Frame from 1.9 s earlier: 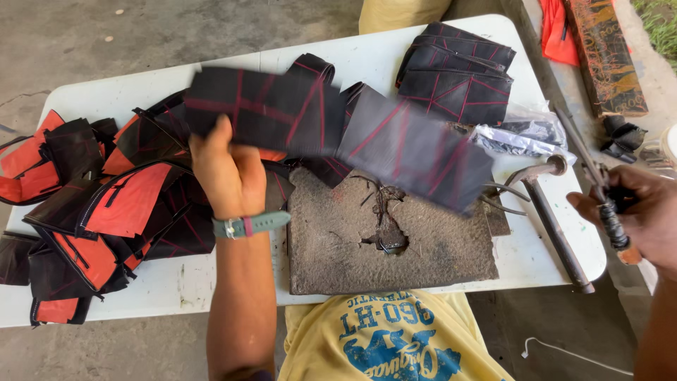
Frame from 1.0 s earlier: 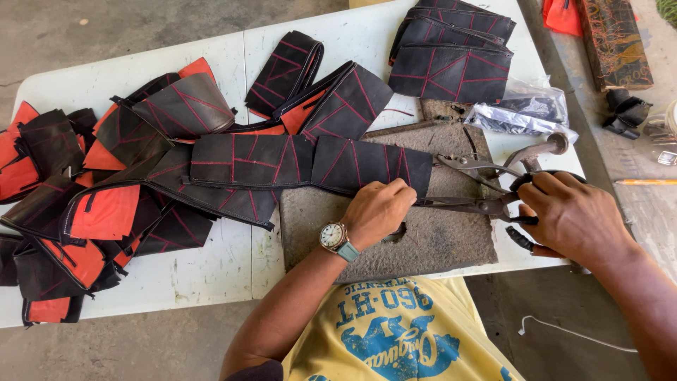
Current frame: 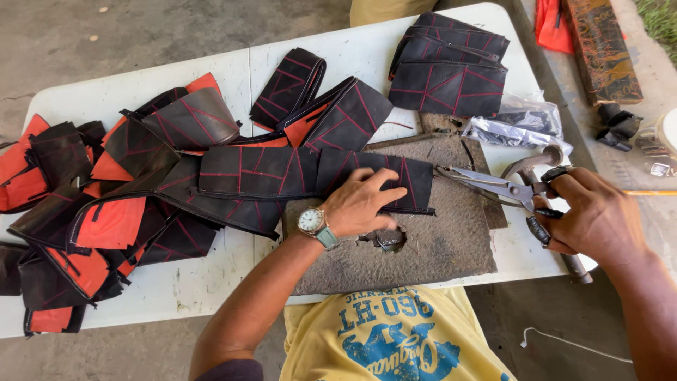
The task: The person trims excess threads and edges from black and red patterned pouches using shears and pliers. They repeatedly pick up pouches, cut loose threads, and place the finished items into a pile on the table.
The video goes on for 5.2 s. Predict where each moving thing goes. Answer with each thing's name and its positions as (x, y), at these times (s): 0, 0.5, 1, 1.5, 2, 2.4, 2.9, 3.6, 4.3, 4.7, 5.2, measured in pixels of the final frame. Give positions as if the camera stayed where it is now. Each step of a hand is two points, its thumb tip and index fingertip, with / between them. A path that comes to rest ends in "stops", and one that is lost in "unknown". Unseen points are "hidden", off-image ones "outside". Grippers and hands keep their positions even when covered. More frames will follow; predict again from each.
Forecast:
black pouch with red stitching and orange lining: (315, 175) (308, 171) (348, 177) (322, 230) (324, 238) (316, 236) (281, 229) (300, 274) (325, 272) stops
large metal shears with wrapped handles: (518, 193) (513, 177) (482, 146) (455, 191) (401, 229) stops
left hand: (390, 223)/(401, 194) (373, 159)/(384, 146) (371, 157)/(385, 145) (396, 293)/(402, 253) (415, 312)/(447, 319) (410, 292)/(424, 294) (379, 258)/(382, 256) (358, 205)/(355, 202) (384, 185)/(383, 180) stops
right hand: (542, 209)/(555, 191) (535, 180)/(557, 173) (510, 159)/(532, 147) (487, 225)/(482, 201) (441, 132)/(443, 125) (430, 119)/(433, 117) (430, 111)/(431, 107) (447, 112)/(441, 105) (406, 172)/(407, 159) (406, 176)/(416, 163) (403, 176)/(413, 164)

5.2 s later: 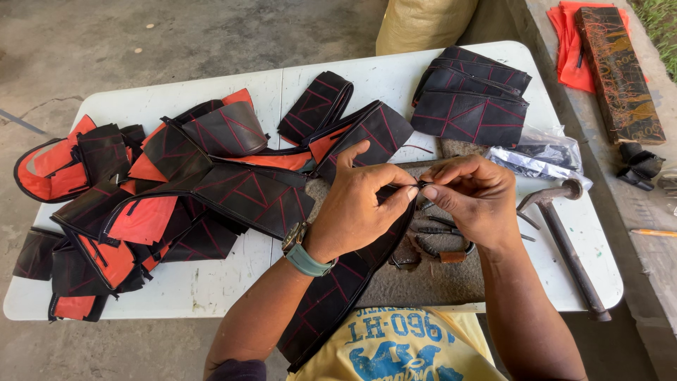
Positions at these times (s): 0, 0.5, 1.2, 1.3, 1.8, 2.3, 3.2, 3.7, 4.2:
black pouch with red stitching and orange lining: (347, 277) (347, 277) (347, 277) (348, 278) (347, 277) (334, 236) (351, 288) (398, 277) (409, 270)
small zipper slider: (421, 184) (421, 180) (419, 187) (421, 184) (418, 192) hidden hidden (398, 202) (406, 199)
left hand: (415, 195)/(411, 189) (416, 193)/(414, 187) (412, 197)/(410, 192) (412, 197)/(410, 192) (412, 196)/(411, 192) (350, 131)/(344, 135) (216, 139)/(229, 147) (383, 192)/(387, 189) (396, 203)/(398, 199)
right hand: (430, 192)/(440, 181) (430, 187)/(427, 172) (429, 194)/(427, 183) (434, 191)/(434, 176) (426, 200)/(426, 188) (364, 255)/(369, 194) (465, 223)/(459, 211) (419, 212)/(408, 194) (418, 214)/(401, 182)

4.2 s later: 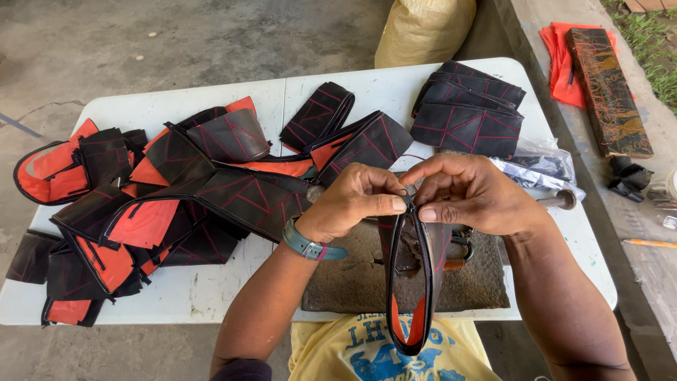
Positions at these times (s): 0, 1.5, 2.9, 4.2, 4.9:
black pouch with red stitching and orange lining: (413, 270) (423, 282) (418, 268) (414, 281) (404, 249)
small zipper slider: (410, 201) (422, 210) hidden hidden hidden
left hand: (400, 205)/(402, 202) (408, 216)/(411, 211) (394, 190)/(397, 189) (432, 214)/(432, 211) (427, 280)/(410, 218)
right hand: (422, 216)/(405, 185) (436, 221)/(430, 193) (429, 237)/(450, 224) (421, 237)/(418, 205) (414, 233)/(405, 236)

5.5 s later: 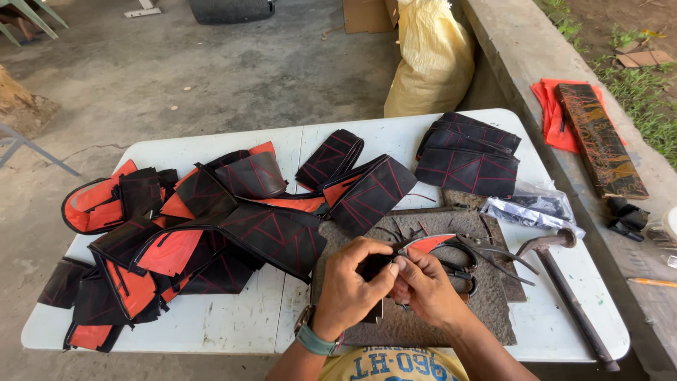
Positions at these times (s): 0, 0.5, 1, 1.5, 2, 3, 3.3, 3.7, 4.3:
black pouch with red stitching and orange lining: (386, 267) (379, 269) (381, 256) (387, 255) (379, 205) (382, 192) (376, 196) (382, 202) (383, 202)
left hand: (391, 265)/(386, 253) (381, 249)/(366, 237) (372, 233)/(378, 224) (375, 242)/(372, 220) (353, 187)/(353, 185) (324, 202)/(326, 200) (317, 196)/(320, 186) (341, 198)/(336, 187) (344, 201)/(340, 196)
right hand: (403, 261)/(395, 266) (372, 260)/(366, 265) (375, 241)/(388, 230) (378, 247)/(381, 231) (444, 216)/(449, 198) (430, 219)/(428, 222) (416, 234)/(410, 226) (403, 245)/(395, 239) (402, 243)/(395, 238)

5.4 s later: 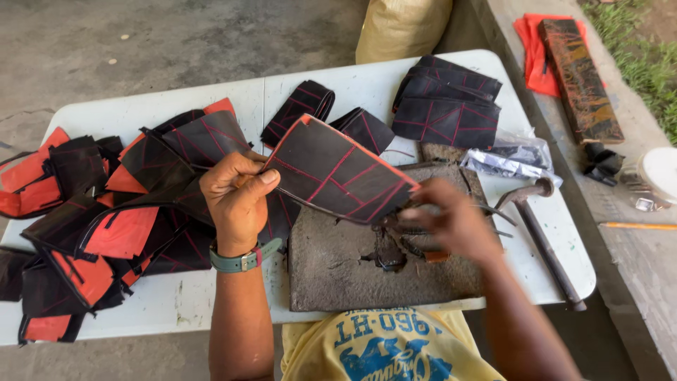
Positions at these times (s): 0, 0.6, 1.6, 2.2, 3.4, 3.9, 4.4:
black pouch with red stitching and orange lining: (338, 173) (355, 196) (353, 200) (317, 142) (281, 158) (293, 162) (292, 159)
large metal shears with wrapped handles: (402, 228) (402, 228) (402, 228) (402, 228) (402, 228) (396, 224) (423, 219)
metal pliers: (493, 215) (479, 175) (404, 194) (458, 139) (436, 203) (447, 204) (447, 204)
left hand: (272, 173)/(265, 177) (347, 198)/(336, 192) (378, 205)/(363, 168) (322, 191)/(315, 189) (293, 176)/(284, 158) (314, 189)/(303, 171) (302, 183)/(295, 161)
right hand: (407, 218)/(410, 201) (505, 188)/(493, 186) (451, 200)/(449, 187) (451, 161)/(457, 155) (441, 221)/(458, 212) (430, 255)/(429, 218) (405, 249)/(422, 242)

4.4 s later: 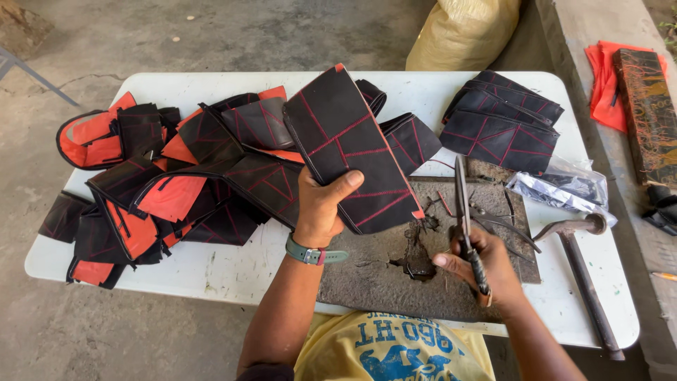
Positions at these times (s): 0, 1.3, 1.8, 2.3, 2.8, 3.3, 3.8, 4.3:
black pouch with red stitching and orange lining: (351, 150) (339, 157) (336, 157) (340, 162) (343, 167) (349, 177) (367, 184) (396, 211)
large metal shears with wrapped handles: (465, 233) (442, 233) (443, 229) (441, 234) (438, 235) (439, 234) (464, 218) (515, 173)
left hand: (357, 175)/(353, 152) (348, 179)/(341, 157) (352, 182)/(345, 160) (350, 185)/(341, 162) (353, 192)/(347, 174) (362, 201)/(356, 176) (373, 208)/(373, 183) (396, 223)/(394, 207)
right hand: (438, 260)/(456, 257) (430, 247)/(452, 250) (432, 251)/(457, 247) (442, 249)/(454, 249) (429, 257)/(452, 253) (429, 249)/(450, 248) (432, 233)/(444, 245) (431, 198)/(452, 186)

